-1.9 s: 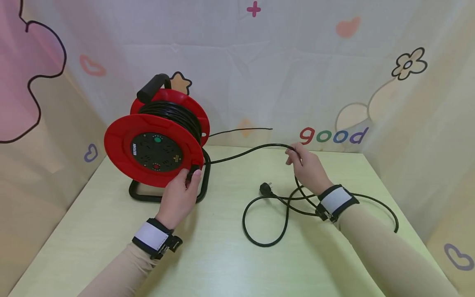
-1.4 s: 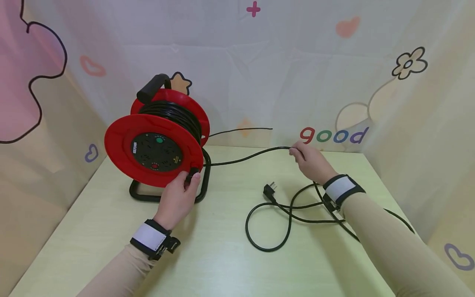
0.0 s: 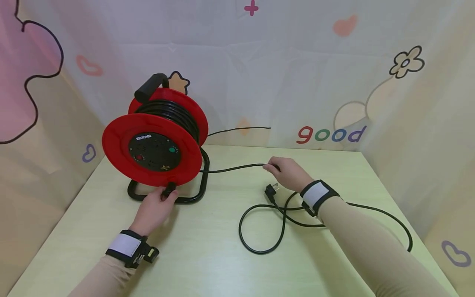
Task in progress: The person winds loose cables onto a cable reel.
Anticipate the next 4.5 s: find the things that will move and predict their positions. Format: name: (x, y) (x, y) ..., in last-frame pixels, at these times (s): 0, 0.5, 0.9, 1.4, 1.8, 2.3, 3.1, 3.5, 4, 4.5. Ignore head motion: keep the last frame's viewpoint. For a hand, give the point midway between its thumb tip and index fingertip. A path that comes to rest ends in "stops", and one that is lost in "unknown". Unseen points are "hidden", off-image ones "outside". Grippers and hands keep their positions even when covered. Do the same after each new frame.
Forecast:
black power cable with plug: (267, 165) (263, 168) (266, 170) (265, 172) (257, 174) (245, 176) (240, 177) (237, 177) (233, 178) (231, 179)
left hand: (181, 193) (175, 192) (169, 193) (161, 190) (151, 184) (135, 175) (117, 156) (117, 150) (117, 146) (120, 144)
right hand: (267, 169) (264, 172) (267, 174) (266, 175) (259, 176) (247, 178) (242, 179) (239, 179) (235, 180) (232, 181)

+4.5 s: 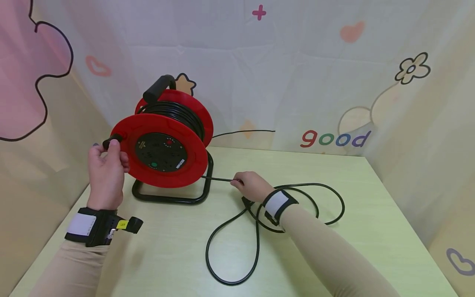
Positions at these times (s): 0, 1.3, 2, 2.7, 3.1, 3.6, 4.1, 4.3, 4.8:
black power cable with plug: (235, 181) (248, 181) (264, 182) (291, 188) (289, 179) (285, 180) (283, 180) (281, 178) (293, 174)
left hand: (127, 143) (140, 133) (147, 133) (147, 133) (159, 134) (165, 135) (175, 140) (179, 141) (192, 146)
right hand: (236, 182) (248, 183) (267, 186) (292, 192) (288, 183) (284, 184) (283, 182) (282, 181) (291, 178)

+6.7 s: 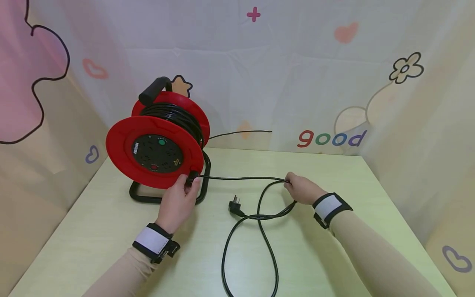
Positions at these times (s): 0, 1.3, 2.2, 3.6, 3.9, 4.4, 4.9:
black power cable with plug: (286, 181) (301, 175) (303, 186) (304, 173) (302, 175) (292, 176) (283, 173)
left hand: (203, 182) (194, 191) (185, 193) (192, 191) (183, 193) (169, 191) (152, 184)
right hand: (285, 183) (303, 178) (301, 186) (299, 173) (296, 174) (287, 176) (279, 168)

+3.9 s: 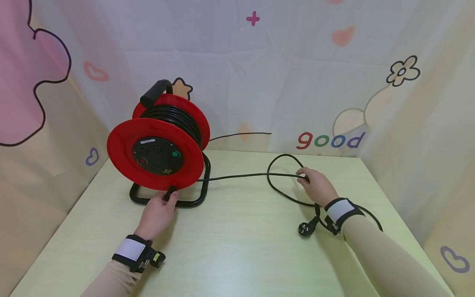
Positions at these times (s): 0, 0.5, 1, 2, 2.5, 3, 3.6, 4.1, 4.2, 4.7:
black power cable with plug: (301, 177) (291, 177) (282, 175) (317, 177) (326, 195) (314, 204) (287, 200) (299, 181) (299, 181) (289, 183)
left hand: (183, 194) (169, 192) (152, 185) (151, 186) (146, 183) (147, 183) (145, 182) (143, 182) (142, 181) (130, 172)
right hand: (296, 175) (287, 177) (278, 170) (335, 157) (325, 174) (303, 184) (283, 201) (296, 183) (295, 184) (286, 185)

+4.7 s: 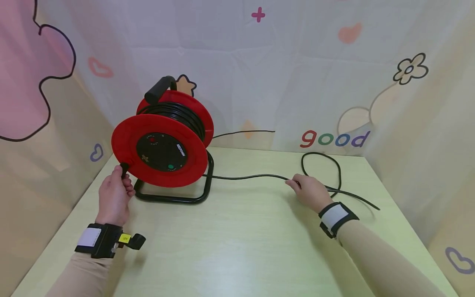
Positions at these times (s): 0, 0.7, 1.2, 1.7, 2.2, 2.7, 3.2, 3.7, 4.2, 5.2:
black power cable with plug: (292, 181) (286, 185) (284, 188) (284, 188) (284, 186) (284, 185) (284, 185) (279, 185) stops
left hand: (134, 169) (128, 157) (129, 147) (135, 138) (144, 134) (163, 135) (182, 143) (194, 149) (199, 154) (204, 180)
right hand: (290, 184) (283, 186) (282, 189) (282, 188) (282, 187) (280, 187) (281, 186) (276, 188) (274, 187) (272, 188)

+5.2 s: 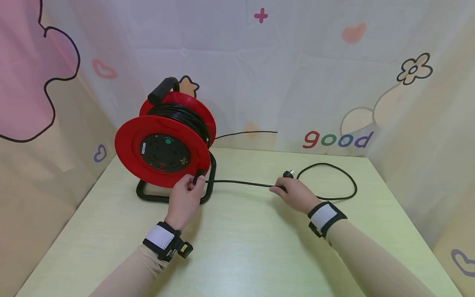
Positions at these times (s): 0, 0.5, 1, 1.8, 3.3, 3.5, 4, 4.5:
black power cable with plug: (278, 187) (282, 185) (283, 186) (305, 185) stops
left hand: (207, 180) (196, 190) (188, 193) (169, 193) (141, 175) (137, 171) (131, 158) (131, 148)
right hand: (274, 189) (279, 188) (280, 189) (304, 187) (313, 185) (310, 186) (313, 185) (309, 184)

